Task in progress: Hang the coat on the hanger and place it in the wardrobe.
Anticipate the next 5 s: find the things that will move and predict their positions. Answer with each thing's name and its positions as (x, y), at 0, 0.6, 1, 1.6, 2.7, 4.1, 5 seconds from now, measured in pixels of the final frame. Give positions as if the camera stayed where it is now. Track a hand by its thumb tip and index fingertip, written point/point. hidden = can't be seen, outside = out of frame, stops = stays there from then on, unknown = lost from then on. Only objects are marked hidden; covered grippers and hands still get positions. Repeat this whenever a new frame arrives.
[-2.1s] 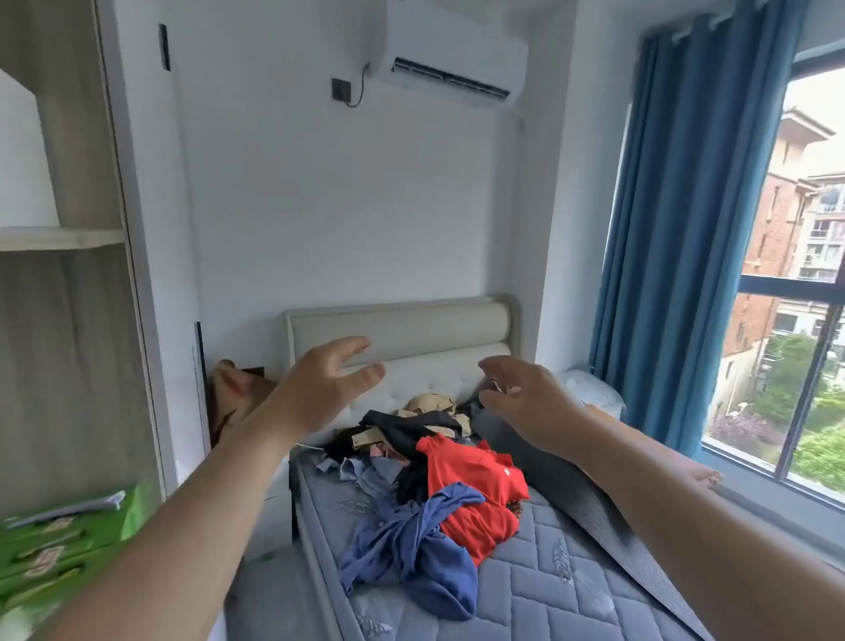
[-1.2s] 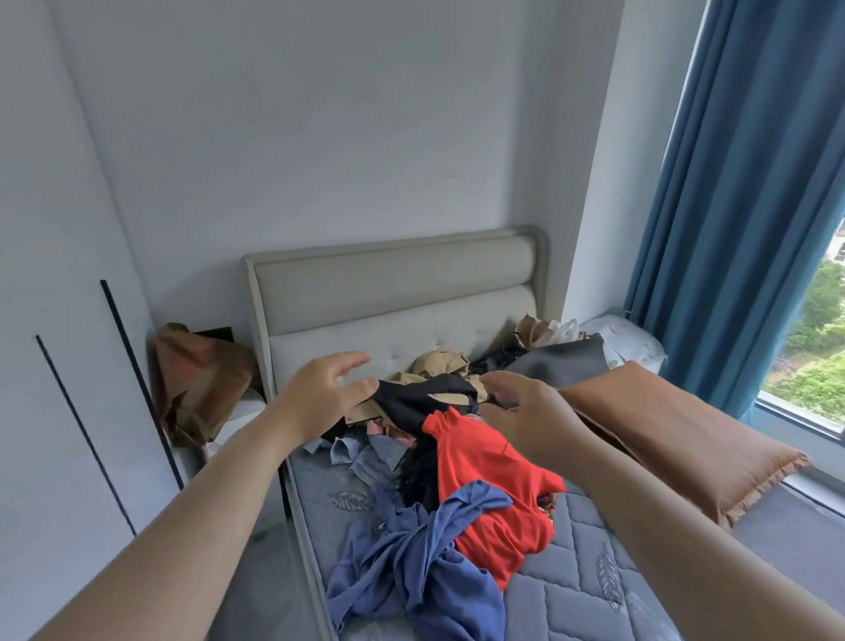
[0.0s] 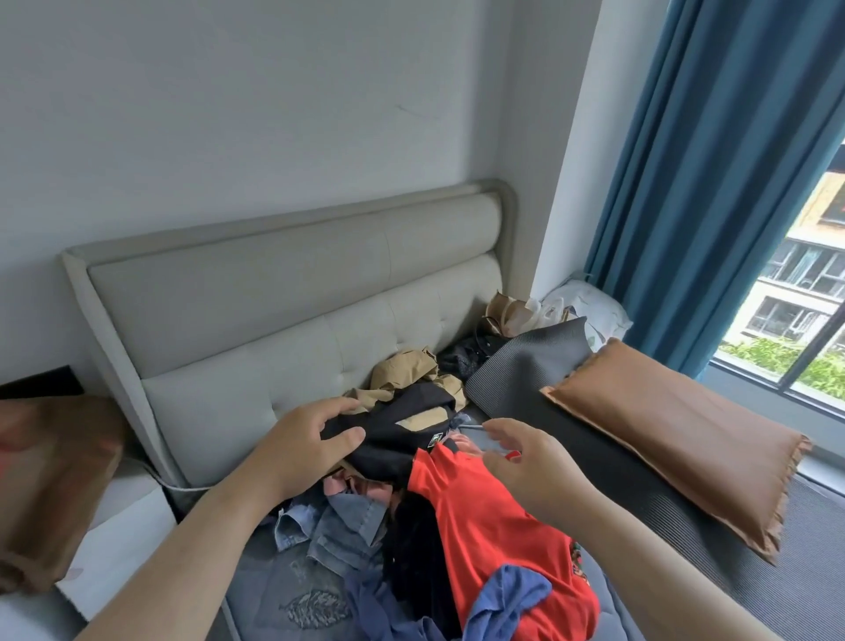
black and tan coat: (385, 423) (385, 423) (372, 422) (362, 442) (361, 453) (295, 360) (263, 342)
left hand: (362, 429)/(367, 403) (360, 414)/(364, 402) (357, 437)/(354, 428) (351, 482)/(353, 482) (357, 411)/(368, 397) (258, 282)/(270, 262) (160, 188)/(121, 192)
right hand: (486, 455)/(476, 430) (420, 425)/(416, 415) (395, 429)/(401, 418) (395, 435)/(400, 429) (393, 437)/(399, 429) (364, 297)/(362, 292) (336, 267)/(289, 250)

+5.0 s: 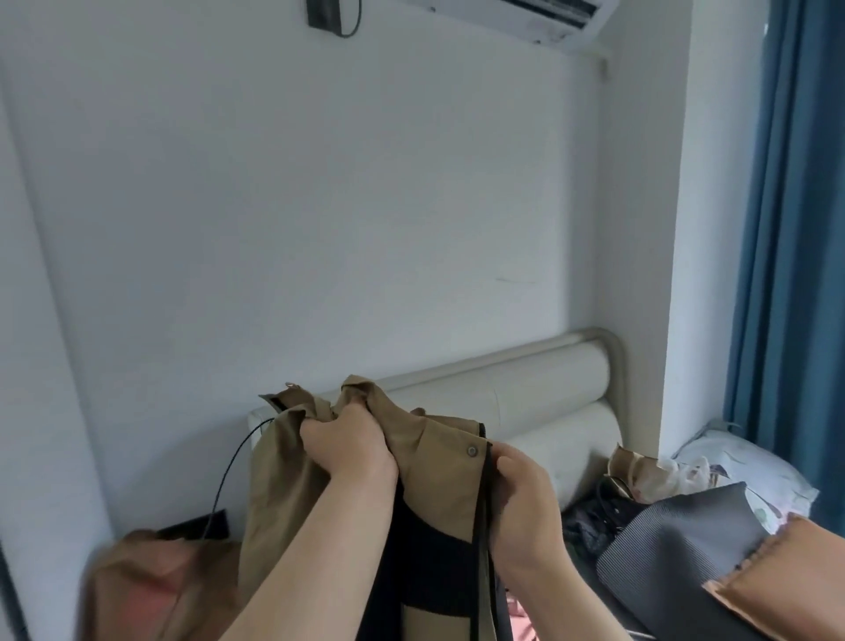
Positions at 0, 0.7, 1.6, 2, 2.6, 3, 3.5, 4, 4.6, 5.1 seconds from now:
black and tan coat: (416, 522) (348, 512) outside outside hidden hidden hidden outside outside outside
white wardrobe door with black handle: hidden outside outside outside outside outside outside outside (19, 495) (108, 465)
left hand: (357, 394)/(329, 394) (340, 493)/(345, 399) outside/(27, 614) outside unknown
right hand: (487, 459)/(450, 445) (373, 411)/(366, 383) (172, 465)/(131, 473) outside outside outside outside outside outside (213, 569)/(216, 565)

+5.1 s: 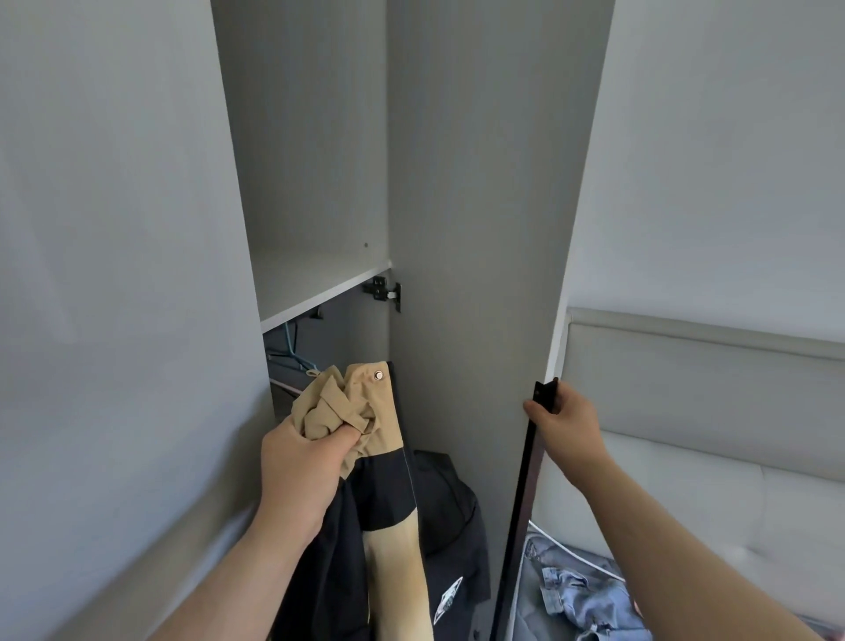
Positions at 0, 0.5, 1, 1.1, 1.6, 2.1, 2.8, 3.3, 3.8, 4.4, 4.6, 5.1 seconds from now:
black and tan coat: (383, 515) (379, 503) (377, 483) (383, 480) (411, 442) (401, 437) (376, 448) (357, 461) (356, 469) (361, 484) (352, 483) (366, 484)
pink plastic hanger: (285, 387) (285, 387) (285, 387) (285, 387) (285, 387) (285, 387) (285, 387) (266, 380) (265, 384) (263, 380) (257, 379) (302, 371)
left hand: (358, 420)/(348, 393) (369, 430)/(359, 397) (373, 406)/(358, 382) (373, 407)/(358, 381) (418, 418)/(401, 390) (351, 405)/(361, 395) (324, 436)/(312, 428) (322, 447)/(307, 447) (318, 442)/(302, 441) (320, 434)/(316, 425) (315, 437)/(312, 431) (334, 449)/(333, 439)
right hand: (526, 405)/(528, 403) (527, 402)/(555, 381) (397, 441)/(388, 448) (414, 425)/(401, 441) (411, 399)/(396, 400) (433, 395)/(429, 372) (368, 365)/(358, 358) (262, 372)/(261, 362) (249, 377)/(248, 376) (264, 380)/(256, 376) (261, 376)/(252, 373) (307, 374)/(301, 368)

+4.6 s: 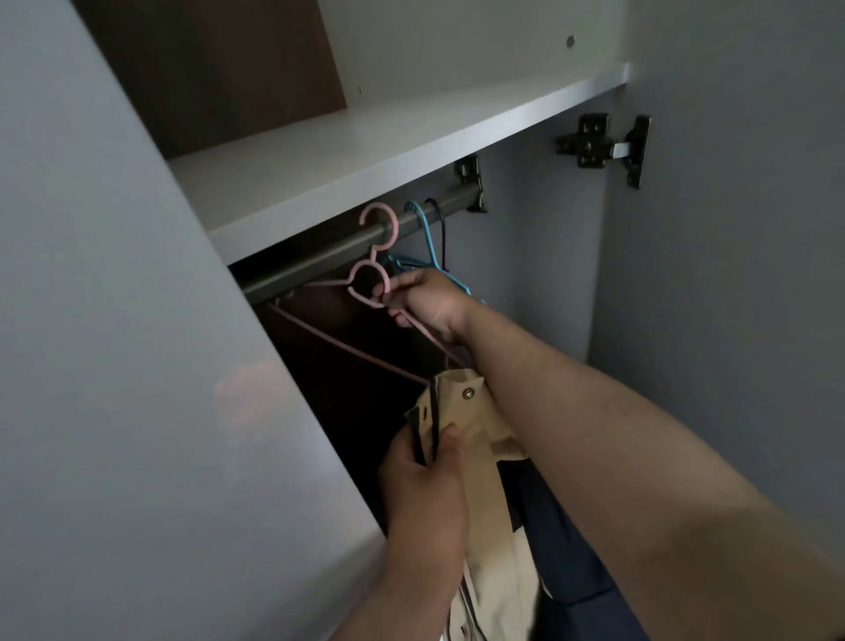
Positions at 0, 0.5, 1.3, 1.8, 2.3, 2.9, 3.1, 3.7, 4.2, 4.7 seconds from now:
black and tan coat: (512, 529) (538, 550) outside outside hidden hidden hidden hidden hidden hidden
pink plastic hanger: (370, 313) (426, 310) (633, 413) hidden hidden hidden hidden hidden hidden hidden
left hand: (452, 423)/(448, 413) (481, 456)/(479, 442) outside outside outside (397, 556)/(414, 627) (410, 477)/(430, 505) (835, 541)/(796, 530) unknown
right hand: (390, 302)/(376, 296) (451, 304)/(440, 296) (654, 367)/(639, 352) outside unknown

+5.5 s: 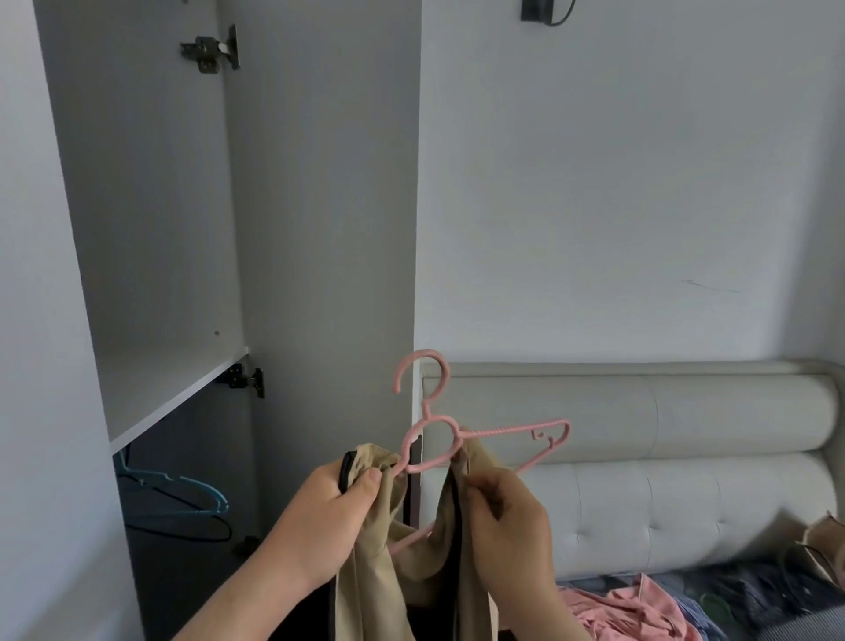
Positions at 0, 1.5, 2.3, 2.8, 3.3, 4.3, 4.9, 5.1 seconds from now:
black and tan coat: (416, 575) (419, 547) (380, 542) (378, 533) (437, 535) (508, 505) (505, 476) (487, 461)
pink plastic hanger: (436, 460) (405, 459) (442, 481) (462, 482) (500, 448) (524, 379) (530, 369) (519, 382)
left hand: (377, 464)/(399, 481) (360, 439)/(343, 478) (230, 369)/(240, 397) (272, 327)/(293, 347) (394, 407)/(410, 411) (435, 421)/(450, 364) (441, 352)/(441, 356) (415, 268)/(414, 303)
right hand: (470, 493)/(457, 485) (502, 471)/(482, 462) (451, 415)/(461, 457) (476, 407)/(496, 450) (501, 389)/(526, 433) (540, 314)/(574, 358) (544, 295)/(548, 331) (521, 312)/(534, 348)

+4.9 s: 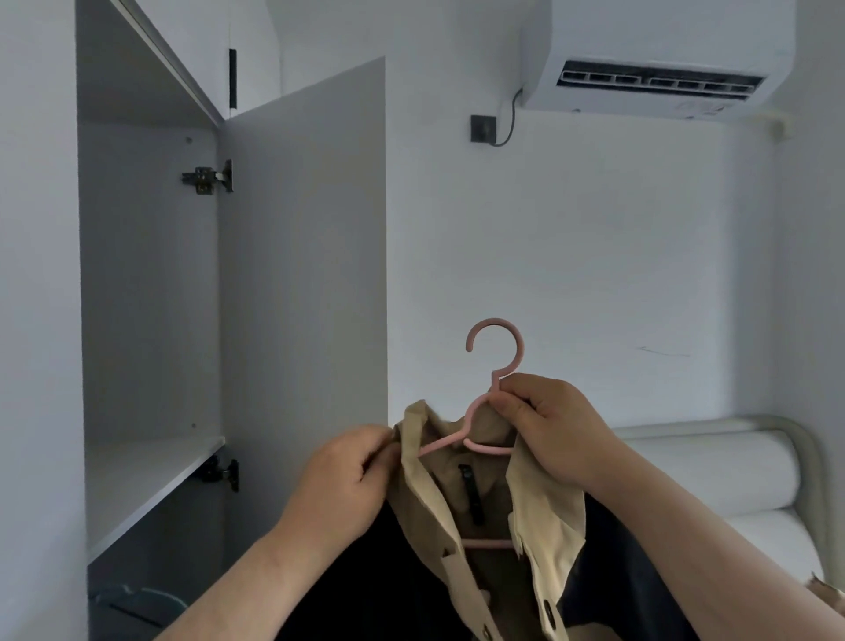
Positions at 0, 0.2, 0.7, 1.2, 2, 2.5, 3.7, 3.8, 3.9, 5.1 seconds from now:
black and tan coat: (469, 562) (453, 548) (451, 541) (443, 525) (420, 510) (404, 507) (648, 621) outside outside hidden
pink plastic hanger: (486, 456) (476, 469) (465, 451) (452, 410) (411, 316) (416, 319) (794, 348) outside outside hidden
left hand: (407, 447)/(408, 449) (384, 372)/(384, 402) (446, 462)/(409, 460) (423, 394)/(386, 408) (353, 302)/(342, 334) (354, 306)/(337, 346) (446, 431)/(464, 447) (511, 490)/(538, 492) (657, 587)/(661, 530) unknown
right hand: (493, 390)/(498, 421) (474, 407)/(488, 437) (470, 392)/(472, 421) (461, 398)/(468, 389) (459, 346)/(464, 356) (433, 390)/(476, 396) (823, 435)/outside outside outside unknown

